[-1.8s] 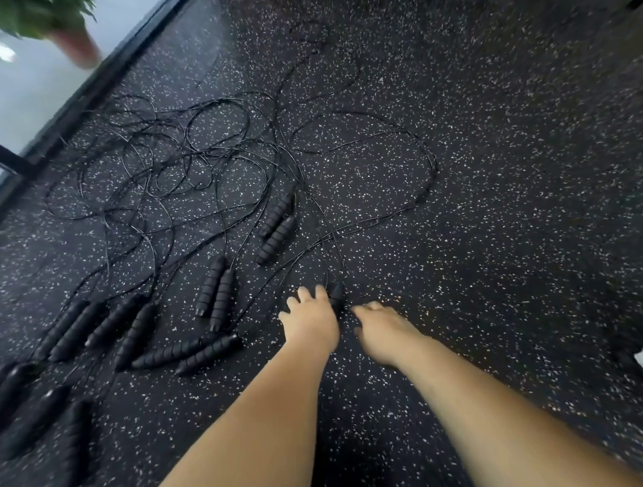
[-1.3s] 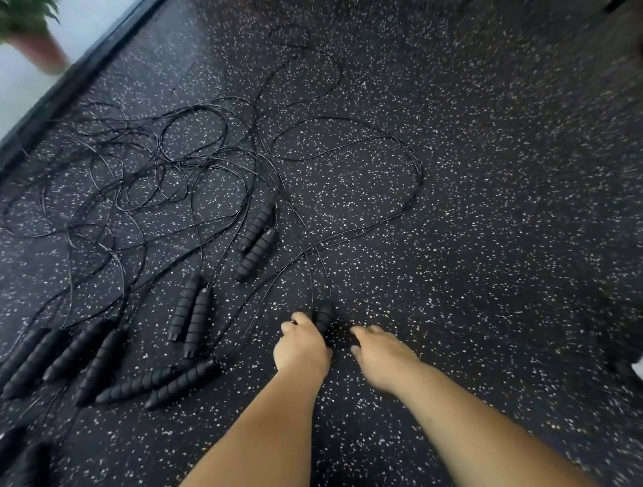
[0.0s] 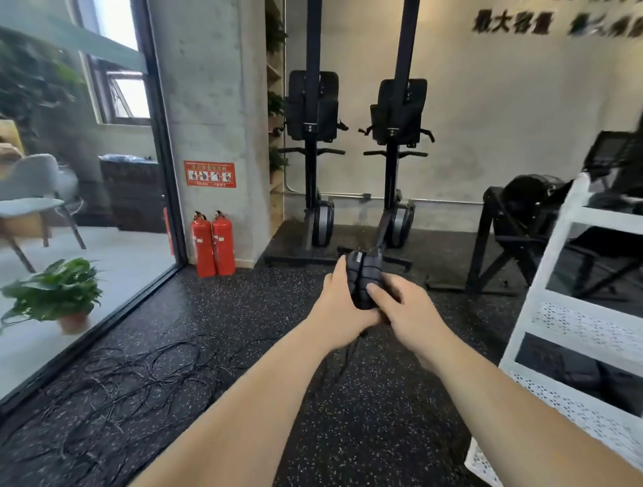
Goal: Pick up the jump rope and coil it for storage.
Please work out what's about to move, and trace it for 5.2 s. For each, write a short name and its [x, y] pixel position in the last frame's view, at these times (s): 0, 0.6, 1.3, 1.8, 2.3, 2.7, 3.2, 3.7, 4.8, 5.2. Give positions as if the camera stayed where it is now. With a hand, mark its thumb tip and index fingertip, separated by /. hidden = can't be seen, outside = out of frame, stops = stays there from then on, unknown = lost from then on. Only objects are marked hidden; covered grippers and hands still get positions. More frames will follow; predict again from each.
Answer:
black jump rope with foam handles: [364, 283] [358, 359] [358, 368] [357, 378] [324, 347] [335, 347] [332, 346] [349, 359] [346, 353] [324, 352]
left hand: [384, 314]/[356, 260] [363, 388]/[337, 323] [352, 385]/[364, 346] [356, 390]/[355, 350] [334, 354]/[335, 342] [345, 362]/[354, 341] [343, 358]/[344, 345] [358, 373]/[364, 363] [357, 366]/[359, 355] [334, 346]/[335, 331]
right hand: [371, 284]/[364, 272] [359, 371]/[354, 361] [369, 350]/[372, 332] [361, 346]/[357, 361] [391, 338]/[384, 349] [360, 356]/[359, 368] [384, 339]/[378, 351] [362, 358]/[360, 370] [375, 351]/[376, 363] [383, 352]/[380, 363]

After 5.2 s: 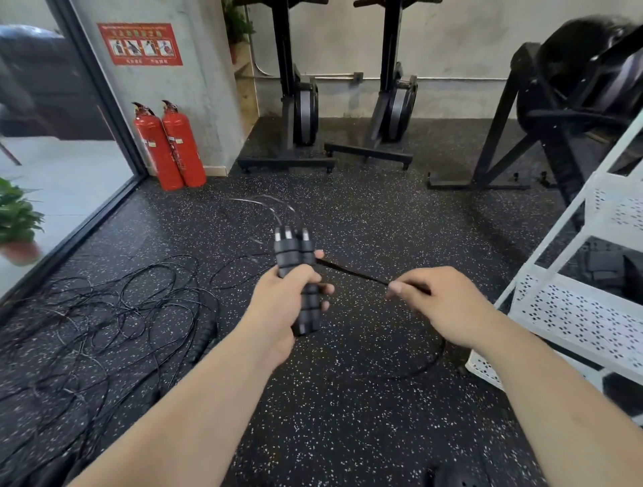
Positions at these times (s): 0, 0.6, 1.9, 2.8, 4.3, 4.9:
black jump rope with foam handles: [306, 286] [331, 308] [348, 319] [314, 296] [324, 296] [348, 292]
left hand: [320, 279]/[321, 256] [347, 298]/[354, 276] [361, 309]/[371, 290] [327, 285]/[330, 267] [332, 319]/[337, 311] [360, 313]/[364, 301]
right hand: [393, 281]/[389, 296] [373, 292]/[374, 305] [369, 297]/[376, 314] [391, 287]/[389, 301] [419, 269]/[418, 273] [397, 253]/[374, 269]

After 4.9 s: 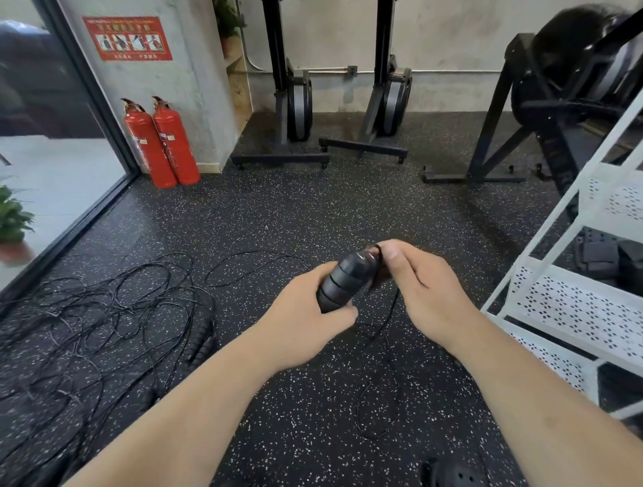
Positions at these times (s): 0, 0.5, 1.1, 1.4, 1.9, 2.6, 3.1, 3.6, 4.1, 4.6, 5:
black jump rope with foam handles: [339, 287] [304, 278] [311, 291] [303, 293] [302, 293] [330, 312] [347, 312] [340, 308] [320, 307] [371, 346] [365, 329]
left hand: [352, 309]/[355, 297] [324, 291]/[313, 283] [328, 245]/[324, 260] [306, 263]/[304, 262] [300, 255]/[326, 262] [342, 319]/[331, 268] [335, 325]/[337, 277] [330, 313]/[323, 292] [298, 317]/[295, 294] [372, 356]/[355, 321] [365, 345]/[354, 314]
right hand: [388, 246]/[365, 263] [401, 235]/[400, 247] [340, 273]/[328, 264] [324, 296]/[321, 293] [311, 305]/[307, 271] [350, 316]/[331, 292] [355, 276]/[343, 307] [362, 279]/[356, 317] [352, 313]/[349, 314] [375, 311]/[378, 311] [371, 281]/[374, 300]

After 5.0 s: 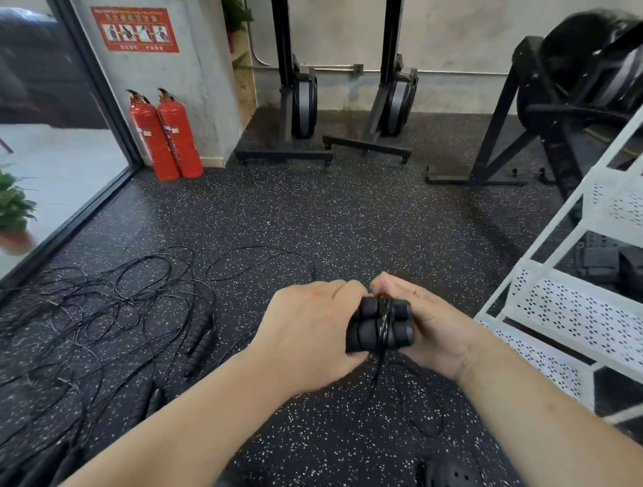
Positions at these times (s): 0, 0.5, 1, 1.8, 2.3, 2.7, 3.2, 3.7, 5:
black jump rope with foam handles: [368, 324] [331, 293] [354, 331] [367, 325] [363, 357] [376, 331] [325, 293] [365, 352] [340, 299]
left hand: [367, 340]/[357, 310] [328, 306]/[308, 282] [341, 334]/[331, 308] [361, 347]/[362, 304] [356, 364]/[367, 326] [366, 354]/[378, 309] [328, 311]/[314, 279] [360, 364]/[363, 324] [342, 317]/[331, 280]
right hand: [375, 277]/[377, 296] [347, 311]/[332, 344] [361, 317]/[368, 323] [382, 289]/[367, 300] [382, 340]/[394, 329] [390, 289]/[400, 320] [350, 342]/[349, 365] [375, 331]/[387, 326] [361, 335]/[372, 344]

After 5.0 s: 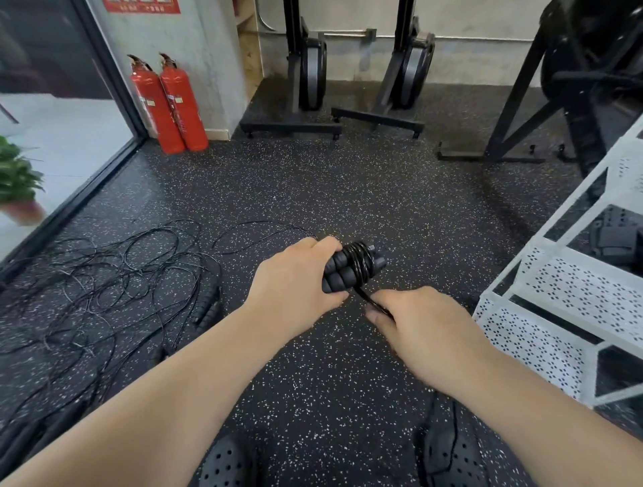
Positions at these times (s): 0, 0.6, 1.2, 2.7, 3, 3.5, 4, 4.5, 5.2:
black jump rope with foam handles: [346, 269] [373, 317] [397, 317] [389, 328] [405, 329] [386, 289] [343, 282] [385, 336] [384, 276]
left hand: [347, 288]/[338, 250] [366, 338]/[374, 291] [387, 350]/[399, 289] [379, 358]/[366, 316] [396, 361]/[398, 305] [383, 331]/[372, 273] [338, 311]/[326, 275] [368, 358]/[372, 314] [380, 307]/[366, 271]
right hand: [367, 305]/[377, 314] [383, 289]/[399, 287] [402, 271]/[413, 303] [393, 297]/[398, 293] [408, 286]/[406, 296] [388, 285]/[382, 296] [361, 306]/[368, 312] [391, 317]/[405, 300] [389, 290]/[388, 320]

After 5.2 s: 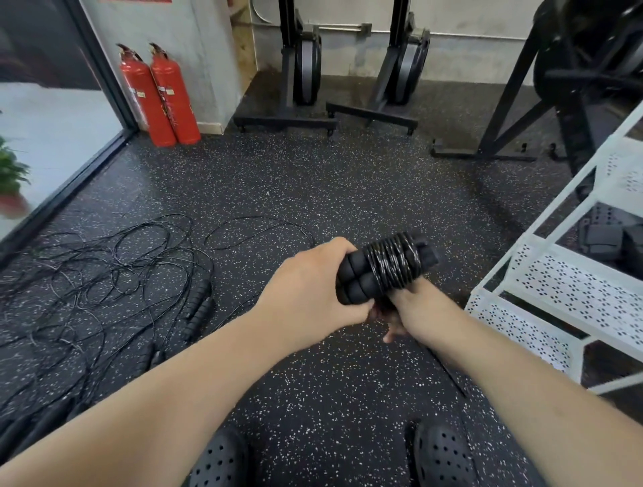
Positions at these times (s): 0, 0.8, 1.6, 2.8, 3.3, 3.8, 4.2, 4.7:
black jump rope with foam handles: [376, 271] [369, 331] [356, 295] [351, 230] [358, 226] stops
left hand: [371, 302]/[358, 266] [353, 332]/[358, 307] [325, 291]/[338, 231] [339, 225]/[357, 232] [354, 230]/[352, 194] [350, 229]/[343, 190] [354, 233]/[344, 191] [351, 235]/[345, 192]
right hand: [381, 285]/[379, 315] [371, 318]/[388, 304] [357, 283]/[366, 273] [356, 244]/[359, 234] [373, 225]/[397, 206] [377, 229]/[385, 194] [375, 216]/[380, 197] [376, 220]/[378, 215]

